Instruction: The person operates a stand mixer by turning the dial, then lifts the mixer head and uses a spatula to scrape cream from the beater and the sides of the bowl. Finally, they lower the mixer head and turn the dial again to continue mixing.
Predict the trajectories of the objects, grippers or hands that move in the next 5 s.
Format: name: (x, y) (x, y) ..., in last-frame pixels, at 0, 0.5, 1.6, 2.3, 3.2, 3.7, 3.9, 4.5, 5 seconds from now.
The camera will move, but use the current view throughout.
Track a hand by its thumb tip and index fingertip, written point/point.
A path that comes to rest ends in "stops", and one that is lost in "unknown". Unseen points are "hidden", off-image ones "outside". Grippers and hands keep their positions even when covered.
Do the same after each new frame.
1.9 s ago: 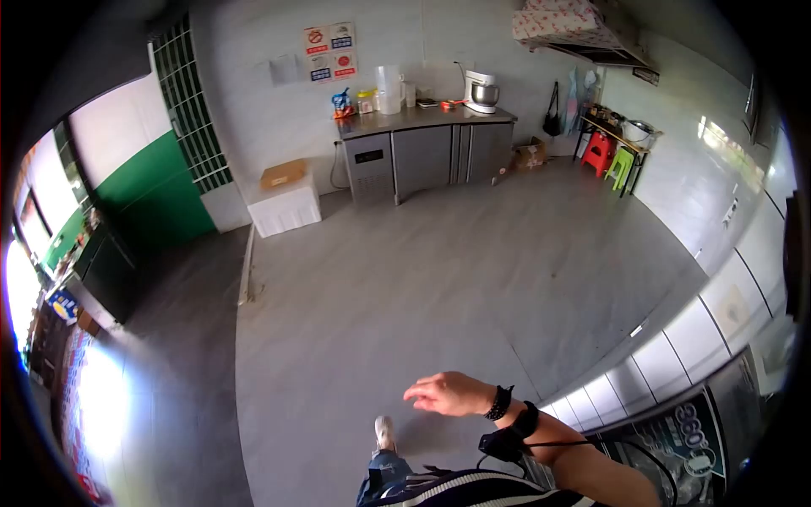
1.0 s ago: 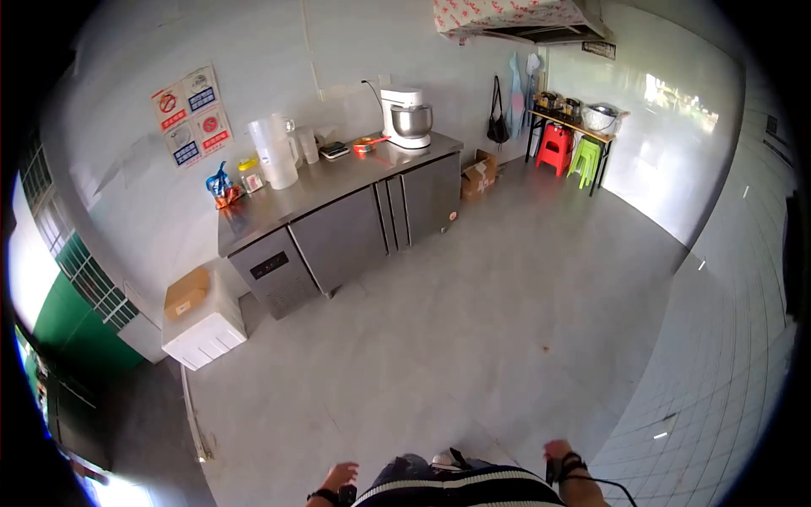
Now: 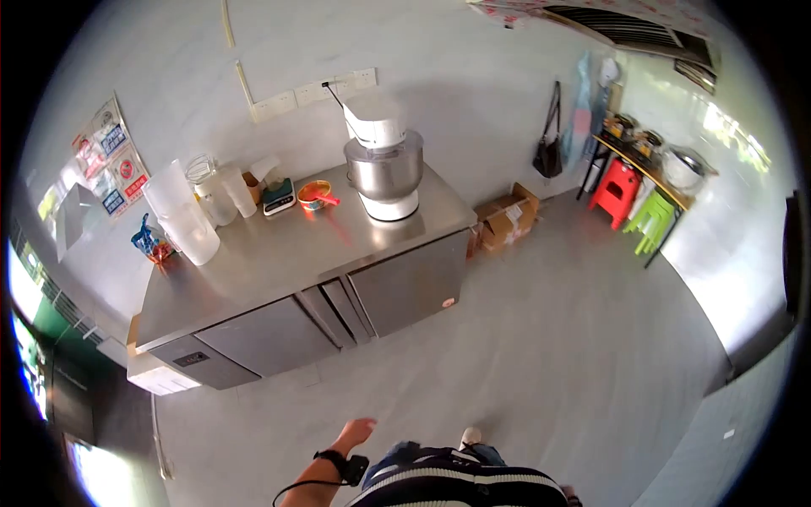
left hand: (370, 427)/(376, 422) (397, 402)/(404, 401) (503, 293)/(498, 295) (519, 248)/(496, 242) (514, 241)/(498, 229) stops
right hand: (549, 490)/(554, 490) (542, 268)/(539, 270) (496, 214)/(495, 217) (510, 192)/(500, 197) (510, 196)/(501, 198) (511, 196)/(501, 197) (511, 196)/(502, 198) (512, 196)/(502, 198) (510, 190)/(499, 190)

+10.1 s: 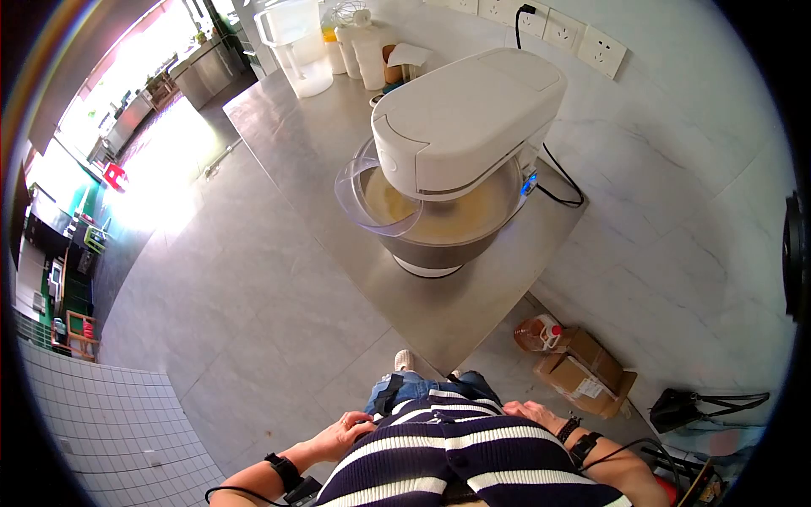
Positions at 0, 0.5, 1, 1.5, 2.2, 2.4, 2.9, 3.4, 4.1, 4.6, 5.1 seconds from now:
left hand: (370, 446)/(377, 430) (369, 445)/(374, 430) (369, 445)/(374, 430) (369, 444)/(374, 429) (367, 445)/(374, 428) (367, 446)/(373, 429) (367, 447)/(374, 429) (367, 449)/(373, 430) (364, 442)/(372, 419) (353, 412)/(364, 396) (353, 412)/(363, 394)

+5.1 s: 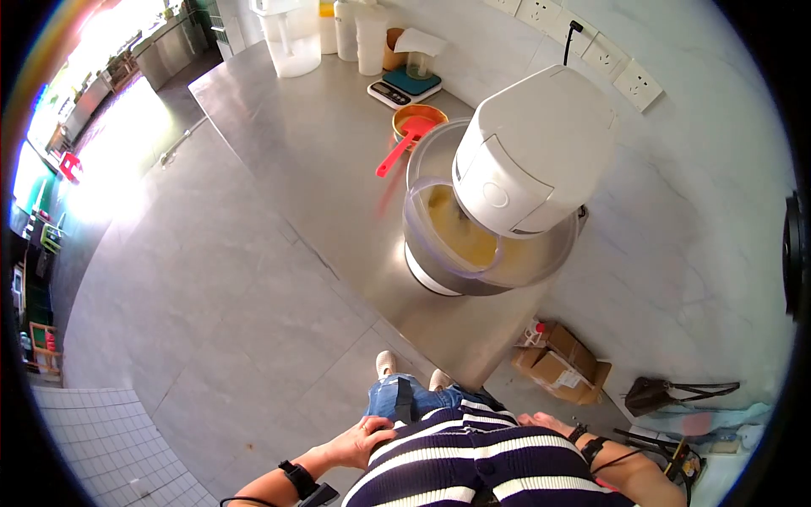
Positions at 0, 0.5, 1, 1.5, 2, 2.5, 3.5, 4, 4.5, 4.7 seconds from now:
silver mixer dial with blue light: (583, 212) (583, 212) (583, 212) (583, 212) (583, 212) (583, 212) (583, 212) (573, 207) (568, 206) (565, 202)
left hand: (384, 450)/(397, 434) (390, 468)/(400, 449) (399, 486)/(403, 465) unknown
right hand: (522, 435)/(515, 423) (523, 436)/(515, 422) (527, 445)/(519, 427) (532, 442)/(521, 427) (532, 440)/(521, 426) (530, 444)/(521, 426) (567, 202)/(553, 204) (555, 195)/(548, 199) (551, 202)/(549, 198) (544, 235)/(548, 224)

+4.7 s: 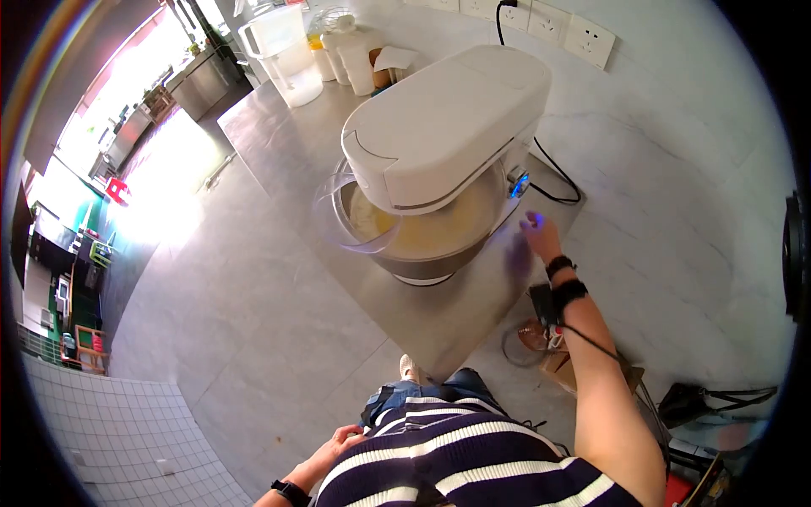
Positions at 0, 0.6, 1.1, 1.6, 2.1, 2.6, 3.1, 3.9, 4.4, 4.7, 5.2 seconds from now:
left hand: (362, 458)/(367, 438) (362, 450)/(368, 433) (363, 451)/(366, 435) (364, 452)/(367, 438) (364, 452)/(368, 438) (366, 453)/(370, 437) (366, 454)/(370, 437) (365, 450)/(370, 435) (364, 455)/(369, 433) (360, 453)/(367, 428) (355, 427)/(363, 410)
right hand: (519, 222)/(528, 211) (512, 282)/(526, 250) (513, 282)/(528, 251) (513, 282)/(528, 250) (515, 283)/(529, 251) (513, 282)/(529, 250) (514, 282)/(529, 250) (515, 280)/(528, 249) (515, 280)/(527, 249) (518, 283)/(529, 250) (519, 287)/(529, 255)

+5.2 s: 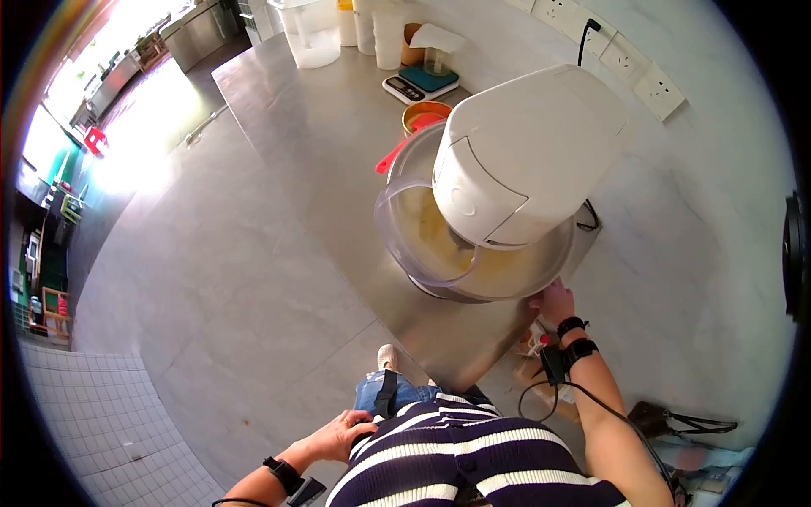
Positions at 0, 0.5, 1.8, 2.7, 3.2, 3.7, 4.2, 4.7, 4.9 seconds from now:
left hand: (365, 444)/(377, 429) (365, 454)/(379, 430) (368, 465)/(380, 439) (371, 471)/(382, 447) (372, 470)/(381, 447) stops

